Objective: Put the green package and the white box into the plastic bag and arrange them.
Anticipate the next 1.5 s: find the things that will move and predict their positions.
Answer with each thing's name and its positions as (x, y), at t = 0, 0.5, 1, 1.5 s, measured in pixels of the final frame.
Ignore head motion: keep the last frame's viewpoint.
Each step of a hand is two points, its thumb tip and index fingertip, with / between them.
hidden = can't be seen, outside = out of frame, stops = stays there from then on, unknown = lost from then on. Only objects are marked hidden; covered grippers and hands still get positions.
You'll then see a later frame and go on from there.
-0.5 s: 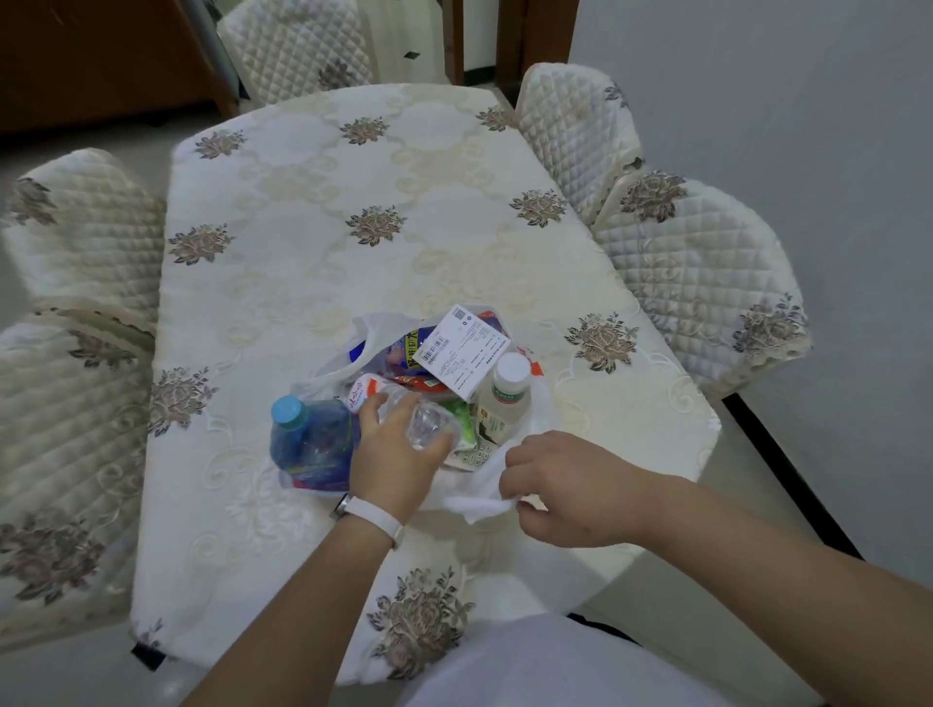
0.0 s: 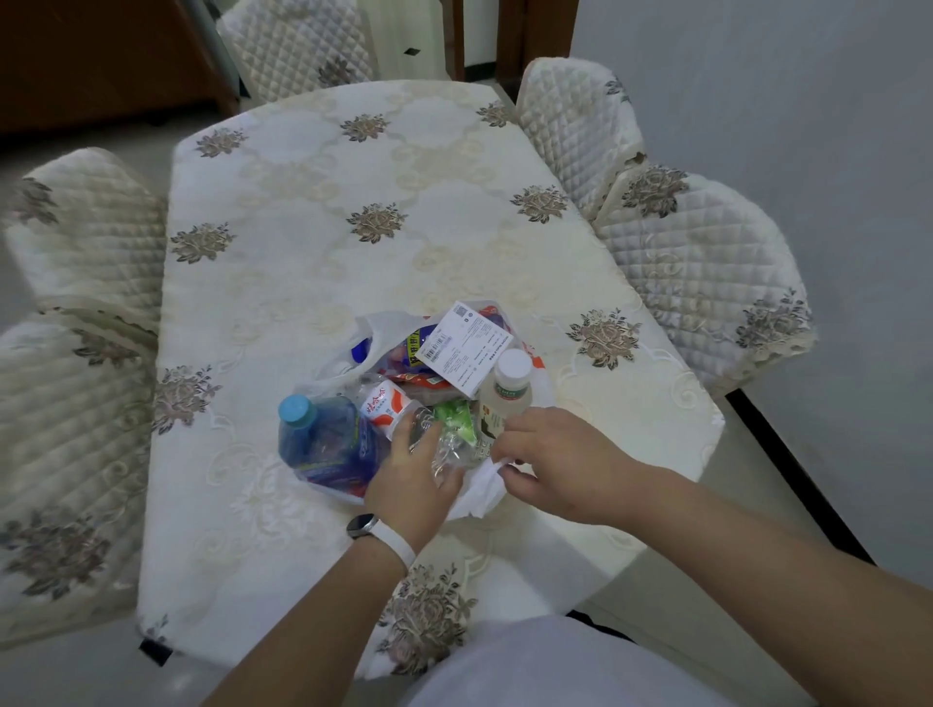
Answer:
white plastic bag with red print: (430, 430) (407, 434) (398, 438) (387, 427)
clear water bottle with red and white label: (413, 424) (385, 427) (367, 407) hidden
left hand: (459, 463)/(439, 426) (342, 385)/(331, 362) (294, 291)/(295, 316) (296, 253)/(297, 279)
right hand: (505, 465)/(505, 469) (482, 422)/(480, 422) (491, 332)/(484, 335) (475, 261)/(480, 270)

